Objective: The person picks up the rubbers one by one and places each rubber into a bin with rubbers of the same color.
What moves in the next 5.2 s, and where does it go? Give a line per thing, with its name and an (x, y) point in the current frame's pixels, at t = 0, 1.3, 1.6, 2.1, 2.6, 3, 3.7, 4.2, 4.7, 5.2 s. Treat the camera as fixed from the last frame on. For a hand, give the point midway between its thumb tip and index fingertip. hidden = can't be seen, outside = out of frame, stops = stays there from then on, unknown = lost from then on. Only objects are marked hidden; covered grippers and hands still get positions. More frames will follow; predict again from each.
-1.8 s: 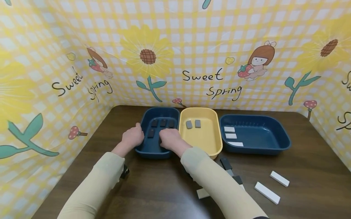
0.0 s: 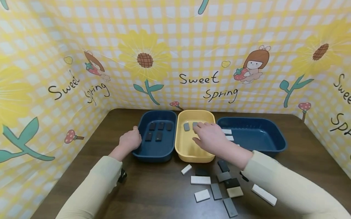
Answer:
black rubber: (223, 165) (223, 165) (222, 167) (226, 167) (229, 168) (226, 165) (187, 144) (164, 140) hidden hidden
right hand: (188, 137) (215, 167) (215, 168) (220, 168) (223, 169) (216, 167) (178, 147) (156, 140) (162, 139) (161, 135)

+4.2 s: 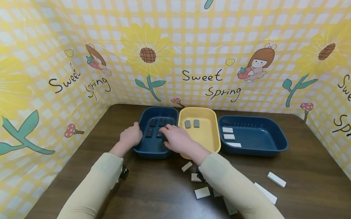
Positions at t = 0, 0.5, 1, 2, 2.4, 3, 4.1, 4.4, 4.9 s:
small white rubber: (187, 166) (187, 166) (187, 166) (187, 166) (187, 166) hidden hidden (186, 163) (210, 157)
right hand: (157, 137) (163, 136) (162, 132) (161, 129) (165, 146) (177, 170) (176, 166) (182, 167) (204, 157)

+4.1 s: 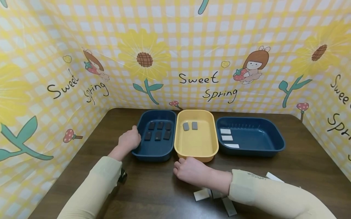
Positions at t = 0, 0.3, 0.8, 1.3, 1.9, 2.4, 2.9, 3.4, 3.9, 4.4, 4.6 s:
small white rubber: hidden (184, 165) (208, 158) (238, 133) (246, 146) stops
left hand: (131, 130) (131, 130) (133, 128) (178, 127) (214, 148) stops
right hand: (175, 168) (180, 169) (202, 159) (230, 135) (237, 145) (236, 146) (237, 145) (251, 147) (260, 164) (257, 172) (258, 173)

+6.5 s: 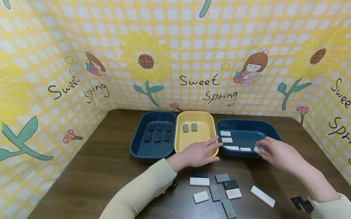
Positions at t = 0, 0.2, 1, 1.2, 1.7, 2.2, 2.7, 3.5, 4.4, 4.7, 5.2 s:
medium white rubber: (259, 150) (251, 140) (241, 141) stops
long white rubber: (263, 196) (263, 196) (263, 196) (263, 196) (263, 196) (263, 196) (263, 196) hidden (257, 193) (258, 189) (265, 169)
right hand: (248, 150) (241, 141) (231, 140) (231, 140) (231, 140) (235, 139) (243, 161) unknown

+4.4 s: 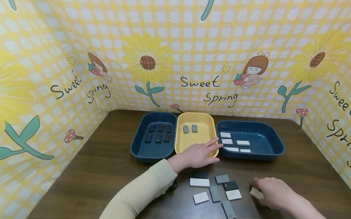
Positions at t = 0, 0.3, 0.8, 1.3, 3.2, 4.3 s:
long white rubber: (257, 194) (258, 190) (265, 170) (256, 151) (238, 135) (241, 136)
right hand: (249, 194) (250, 190) (256, 173) (249, 154) (232, 134) (234, 138)

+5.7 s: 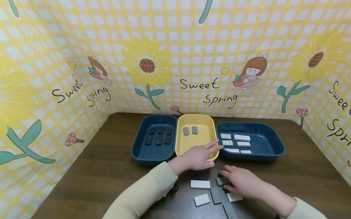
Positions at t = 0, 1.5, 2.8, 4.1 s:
gray rubber: (222, 181) (220, 181) (220, 152) hidden
left hand: (212, 153) (212, 153) (182, 147) unknown
right hand: (215, 181) (214, 182) (212, 154) (195, 132)

